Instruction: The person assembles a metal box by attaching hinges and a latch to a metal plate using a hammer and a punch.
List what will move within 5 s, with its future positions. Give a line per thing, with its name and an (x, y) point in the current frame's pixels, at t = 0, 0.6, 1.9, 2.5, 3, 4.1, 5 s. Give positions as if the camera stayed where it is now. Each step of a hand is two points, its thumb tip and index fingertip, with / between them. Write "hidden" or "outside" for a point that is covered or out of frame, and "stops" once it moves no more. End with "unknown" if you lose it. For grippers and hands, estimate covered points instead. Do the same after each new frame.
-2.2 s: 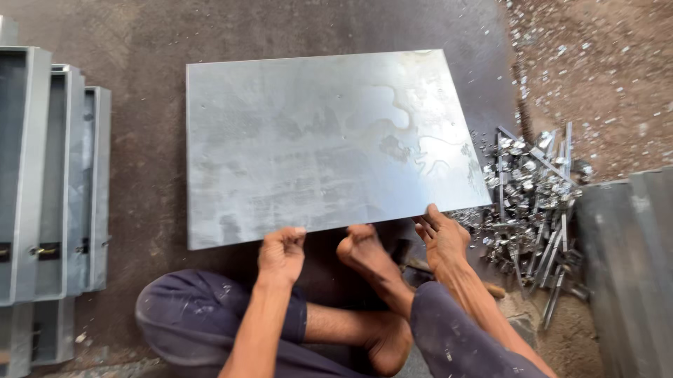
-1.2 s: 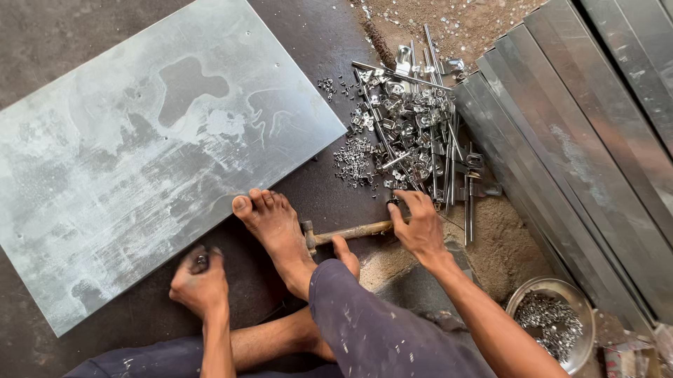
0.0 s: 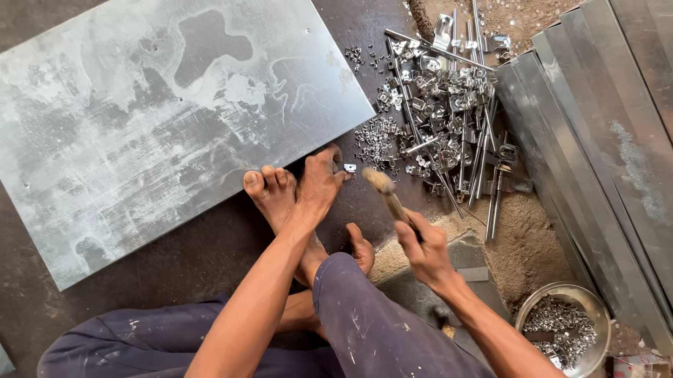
wooden-handled hammer: (394, 205) (437, 241) stops
latch rod with hasp: hidden hidden (299, 180) (277, 121) (279, 119) (266, 234) (217, 132)
small steel guide bracket: hidden hidden hidden (205, 177) (196, 163) (269, 254) (236, 87)
small steel guide bracket: hidden hidden hidden (187, 186) hidden (211, 159) (200, 148)
small steel latch staple: hidden hidden hidden (189, 159) (189, 159) (189, 159) (255, 168)
left hand: (343, 172)/(338, 161) (385, 170)/(381, 184) (323, 134)/(323, 165) (168, 177)/(167, 174) (204, 174)/(197, 170) (209, 173)/(206, 158) (234, 168)/(231, 158)
right hand: (395, 225)/(391, 213) (410, 193)/(414, 175) (312, 181)/(329, 143) (282, 149)/(283, 160) (288, 146)/(284, 158) (291, 216)/(299, 228) (242, 151)/(232, 152)

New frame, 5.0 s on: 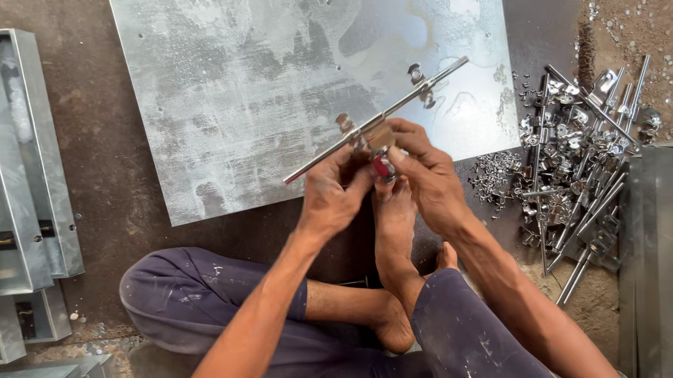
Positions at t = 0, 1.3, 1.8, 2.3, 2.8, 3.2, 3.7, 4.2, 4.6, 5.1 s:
latch rod with hasp: (376, 123) (350, 158) (349, 157) (352, 160) (354, 152) (358, 158) (360, 157) (358, 157) (357, 153) (355, 160)
small steel guide bracket: (422, 85) (344, 115) (344, 114) (346, 98) (348, 88) (351, 91) (351, 90) (351, 89) (350, 91) (347, 95)
small steel guide bracket: (351, 132) (354, 173) (353, 172) (351, 177) (357, 170) (361, 173) (362, 172) (360, 172) (360, 172) (357, 176)
left hand: (379, 168)/(379, 155) (344, 185)/(342, 175) (344, 182)/(341, 173) (348, 92)/(329, 80) (354, 160)/(338, 73) (360, 166)/(346, 80) (364, 165)/(349, 79) (362, 165)/(348, 78) (359, 168)/(346, 79) (355, 176)/(341, 82)
right hand: (398, 155)/(379, 148) (384, 165)/(363, 147) (388, 160)/(363, 145) (388, 171)/(362, 148) (514, 179)/(518, 173) (525, 151)/(531, 111) (475, 170)/(486, 135) (437, 173)/(448, 153) (471, 203)/(461, 176) (493, 188)/(486, 179)

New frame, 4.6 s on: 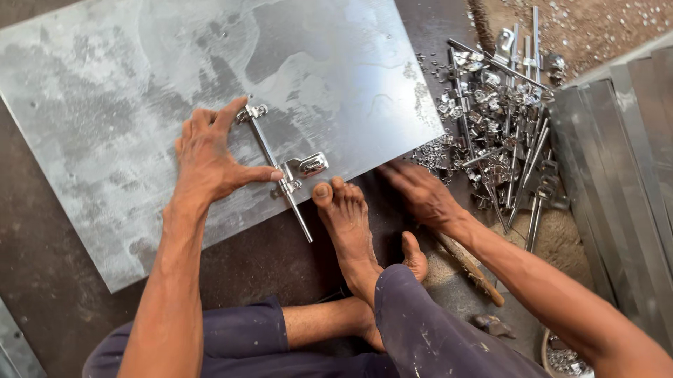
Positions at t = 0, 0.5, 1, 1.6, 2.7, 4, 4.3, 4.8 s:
latch rod with hasp: (278, 170) (271, 179) (266, 180) stops
small steel guide bracket: (287, 187) (276, 195) (270, 196) stops
red marking pen: hidden (412, 174) (302, 176) (301, 183) (294, 185) (255, 107) (252, 103) (234, 117)
right hand: (407, 186)/(389, 163) (412, 169)/(406, 161) (304, 183)/(298, 171) (301, 186)/(296, 174) (294, 192)/(287, 180) (253, 107)/(251, 100) (252, 103)/(249, 98) (235, 123)/(230, 115)

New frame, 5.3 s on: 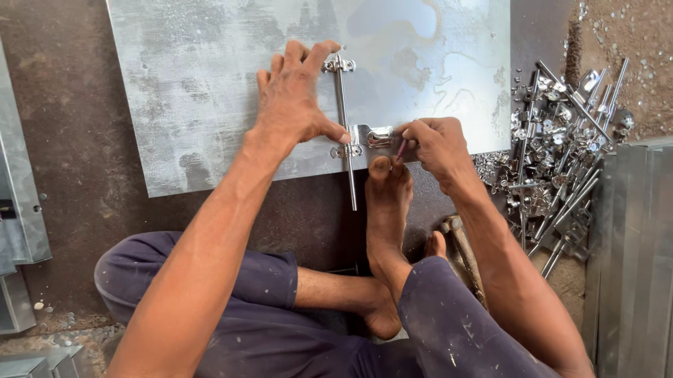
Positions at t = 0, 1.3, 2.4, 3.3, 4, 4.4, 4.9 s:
galvanized metal plate: (313, 63) (313, 63) (313, 63) (369, 69) (363, 66) (361, 71) (368, 72)
wooden-handled hammer: (468, 260) (468, 260) (468, 260) (468, 260) (468, 260) (468, 260) (483, 267)
latch rod with hasp: (347, 134) (353, 132) (283, 197) (272, 219) stops
small steel guide bracket: (339, 65) (351, 64) (352, 205) (365, 197) hidden hidden hidden
small steel guide bracket: (346, 151) hidden hidden (302, 212) stops
red marking pen: (403, 147) (407, 135) (442, 172) hidden (438, 187) stops
left hand: (350, 145)/(339, 54) (378, 149)/(379, 131) (327, 221)/(350, 197) (279, 154)/(295, 166) (290, 183)/(296, 183) (291, 186)/(297, 188) (329, 222)/(327, 217)
right hand: (409, 132)/(397, 139) (409, 142)/(408, 131) (431, 163)/(434, 157) (500, 151)/(495, 158) (487, 161)/(483, 169) (485, 166)/(477, 172) (476, 276)/(490, 270)

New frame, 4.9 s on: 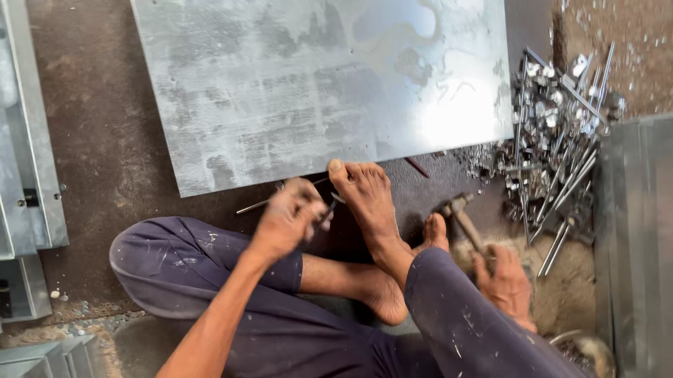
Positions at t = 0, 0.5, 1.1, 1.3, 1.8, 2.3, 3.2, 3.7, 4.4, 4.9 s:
wooden-handled hammer: (473, 237) (457, 209) (514, 231) (498, 227) (470, 174) (428, 179) (484, 192) (446, 188) (450, 161) (467, 171)
round-headed steel punch: (326, 212) (413, 166) (456, 179) (364, 122) (357, 128) (358, 127) (377, 129) (365, 110) (398, 116) (400, 118)
left hand: (320, 204)/(318, 201) (395, 181)/(411, 163) (451, 183)/(459, 176) (375, 129)/(377, 120) (354, 135)/(360, 123) (359, 134)/(362, 122) (380, 137)/(380, 126) (384, 123)/(384, 113) (402, 124)/(406, 110) (399, 125)/(403, 116)
right hand: (472, 252)/(487, 245) (459, 235)/(457, 217) (504, 277)/(520, 248) (498, 275)/(506, 258) (494, 230)/(499, 191) (461, 225)/(458, 200) (503, 243)/(504, 213) (467, 233)/(466, 211) (472, 213)/(473, 197) (481, 223)/(482, 201)

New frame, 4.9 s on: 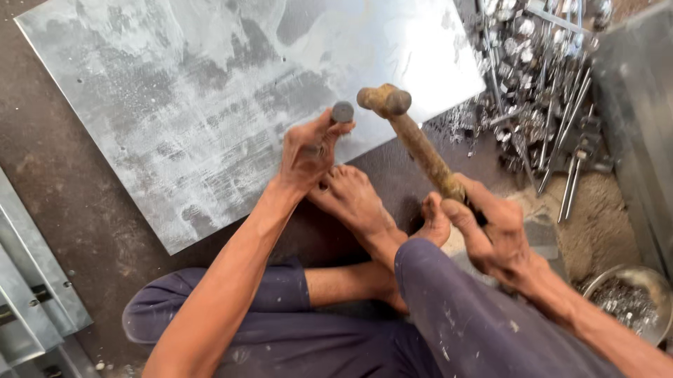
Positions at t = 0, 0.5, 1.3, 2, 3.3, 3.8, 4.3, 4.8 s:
wooden-handled hammer: (423, 152) (421, 145) (416, 183) (407, 182) (312, 141) (329, 124) (323, 103) (336, 97)
round-headed steel punch: (341, 116) (345, 115) (335, 147) (317, 156) (46, 225) (240, 95) (246, 94) (258, 70)
left hand: (342, 122)/(343, 112) (352, 126)/(350, 114) (326, 150)/(331, 140) (306, 158)/(313, 147) (62, 225)/(71, 219) (249, 108)/(241, 88) (250, 105)/(250, 95) (259, 80)/(258, 64)
right hand: (449, 204)/(448, 178) (454, 196)/(453, 173) (446, 224)/(437, 194) (445, 226)/(438, 195) (340, 177)/(344, 168) (364, 172)/(365, 159) (363, 157)/(359, 153) (370, 153)/(372, 132)

